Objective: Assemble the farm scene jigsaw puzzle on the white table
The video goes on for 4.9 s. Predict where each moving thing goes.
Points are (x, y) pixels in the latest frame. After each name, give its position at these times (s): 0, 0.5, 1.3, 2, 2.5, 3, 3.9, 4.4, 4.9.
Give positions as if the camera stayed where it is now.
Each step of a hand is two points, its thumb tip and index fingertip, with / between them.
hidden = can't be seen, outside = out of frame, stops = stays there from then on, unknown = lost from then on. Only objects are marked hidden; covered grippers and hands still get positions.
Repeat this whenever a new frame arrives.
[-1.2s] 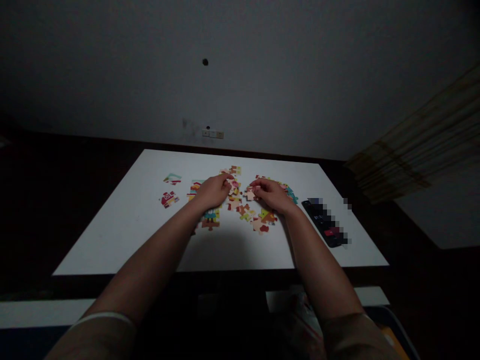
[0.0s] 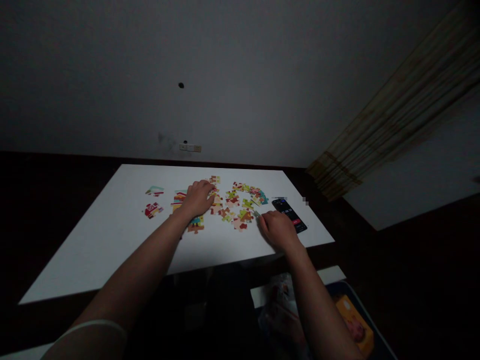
red and tan puzzle piece: hidden hidden hidden hidden hidden (255, 191) (255, 182) stops
right hand: (261, 218)/(262, 221) (259, 203)/(257, 196) (264, 208)/(262, 202) (269, 216)/(263, 208) (266, 213)/(269, 215) (271, 207)/(268, 208) (255, 180)/(258, 182) (264, 191)/(265, 191) (262, 195)/(263, 192)

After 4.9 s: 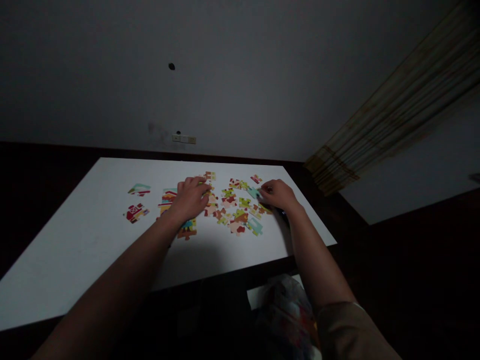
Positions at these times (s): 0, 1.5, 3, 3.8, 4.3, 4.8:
barn puzzle piece with yellow window: hidden hidden hidden (270, 197) (266, 192) (233, 192)
plain turquoise sky puzzle piece: hidden (252, 192) (269, 187) (270, 194) stops
left hand: (207, 194)/(213, 189) (208, 194)/(213, 189) (208, 194)/(213, 189) (209, 194)/(214, 190) (208, 194)/(214, 190) (154, 167)/(159, 163)
right hand: (261, 194)/(262, 191) (254, 195)/(257, 190) (270, 188)/(268, 184) (274, 194)/(268, 183) (265, 198)/(260, 188) unknown

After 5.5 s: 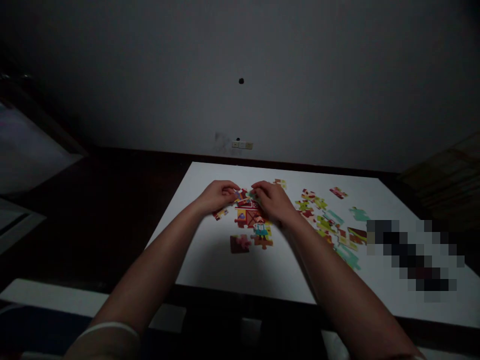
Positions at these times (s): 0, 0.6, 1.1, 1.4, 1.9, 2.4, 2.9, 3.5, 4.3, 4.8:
barn puzzle piece with yellow window: (243, 194) (231, 199) (236, 200) (236, 203) (235, 201) (231, 201) (225, 205) (231, 201) (231, 214) (231, 215)
left hand: (238, 198)/(241, 192) (235, 193)/(237, 187) (236, 200)/(240, 198) (234, 203)/(240, 201) (235, 205)/(241, 201) (231, 206)/(238, 199) (228, 215)/(231, 206) (236, 208)/(234, 205) (235, 219)/(237, 213) (240, 220)/(241, 217)
right hand: (257, 190)/(251, 189) (256, 203)/(252, 198) (251, 212)/(248, 203) stops

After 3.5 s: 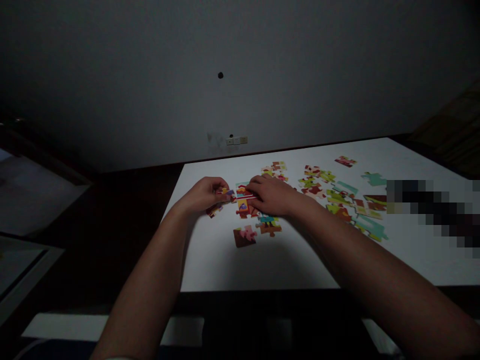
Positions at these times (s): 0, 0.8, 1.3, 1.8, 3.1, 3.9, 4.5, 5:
red barn puzzle piece with white trim: (214, 210) (214, 210) (214, 210) (214, 210) (214, 210) (224, 200) (231, 193) (230, 197)
barn puzzle piece with yellow window: (227, 193) (230, 208) stops
left hand: (232, 199)/(230, 196) (234, 211)/(236, 205) (239, 211)/(240, 208) (237, 208)/(239, 204) (213, 194)/(220, 193) unknown

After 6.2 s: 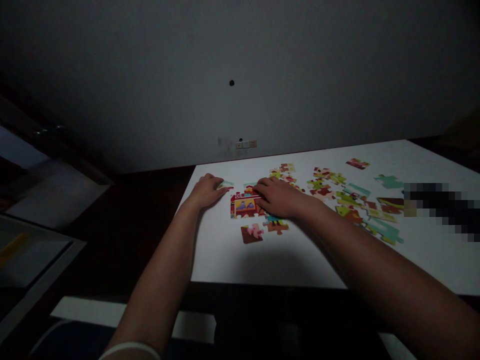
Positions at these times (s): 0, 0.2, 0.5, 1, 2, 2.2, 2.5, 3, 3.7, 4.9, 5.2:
pale blue puzzle piece with red roof edge: (226, 185) (229, 186) (231, 186) (229, 187) (239, 187) stops
left hand: (226, 189)/(224, 182) (228, 189)/(226, 183) (225, 192)/(231, 182) (229, 191)/(227, 186) (238, 186)/(243, 181) (238, 187)/(243, 184) (239, 188)/(244, 186) (242, 189)/(243, 185) (241, 189)/(245, 186) (240, 190)/(249, 190) (242, 190)/(248, 190)

